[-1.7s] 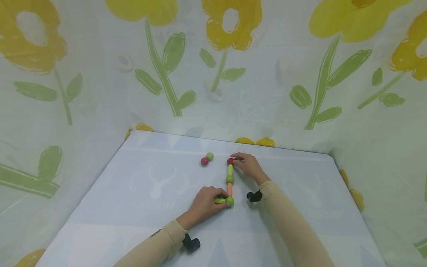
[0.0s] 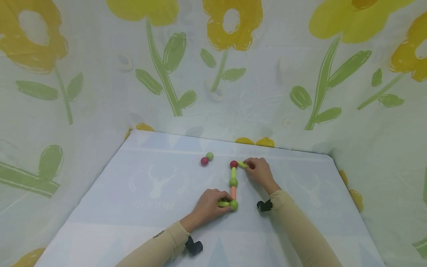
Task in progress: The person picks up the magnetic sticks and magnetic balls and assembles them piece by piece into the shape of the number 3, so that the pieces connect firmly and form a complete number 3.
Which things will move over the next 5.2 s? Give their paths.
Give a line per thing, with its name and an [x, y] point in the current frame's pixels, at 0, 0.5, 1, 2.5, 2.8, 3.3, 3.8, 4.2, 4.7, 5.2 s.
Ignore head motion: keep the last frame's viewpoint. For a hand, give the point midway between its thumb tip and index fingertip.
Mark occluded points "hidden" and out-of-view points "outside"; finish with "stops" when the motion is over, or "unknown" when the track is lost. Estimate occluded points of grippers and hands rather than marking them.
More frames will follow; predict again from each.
yellow-green magnetic stick: [243, 165] [245, 163] [240, 160] [226, 164] stops
left hand: [232, 206] [233, 207] [233, 206] [234, 207] [234, 207] [234, 207] [234, 207] [222, 192] [204, 174] [203, 162]
right hand: [244, 166] [245, 164] [240, 161] [227, 164] [227, 164] [233, 163] stops

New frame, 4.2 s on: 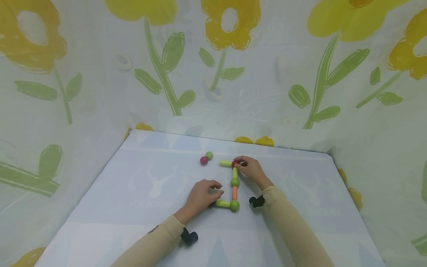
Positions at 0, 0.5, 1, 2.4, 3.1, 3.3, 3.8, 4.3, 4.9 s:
red magnetic ball: [204, 160] [204, 160] [204, 160] [214, 161] stops
left hand: [221, 191] [204, 173] [203, 161] [213, 162] stops
right hand: [233, 164] [233, 164] [233, 164] [233, 164] [233, 164] [233, 164] [234, 163] [242, 162] [252, 167]

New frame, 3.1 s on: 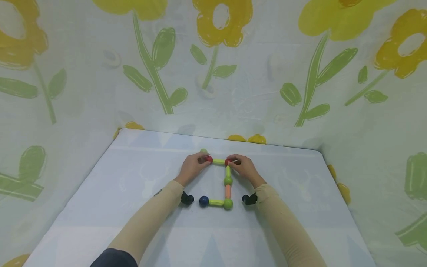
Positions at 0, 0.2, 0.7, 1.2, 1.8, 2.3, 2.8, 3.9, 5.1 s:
red magnetic stick: hidden hidden hidden [246, 161] [245, 163] [244, 171] [242, 181] [238, 176] [217, 179]
right hand: [226, 162] [226, 162] [227, 162] [235, 160] [245, 165] [244, 175] [244, 184] [238, 179] [217, 182]

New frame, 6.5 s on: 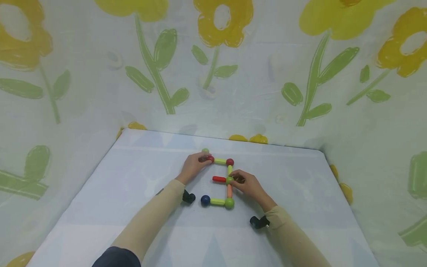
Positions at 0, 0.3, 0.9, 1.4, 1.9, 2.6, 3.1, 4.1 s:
green magnetic ball: [206, 151] [206, 151] [206, 151] [204, 154] [202, 161] [204, 173] [209, 178] [209, 178]
left hand: [210, 159] [201, 155] [204, 152] [203, 155] [201, 163] [204, 176] [207, 179] [207, 179]

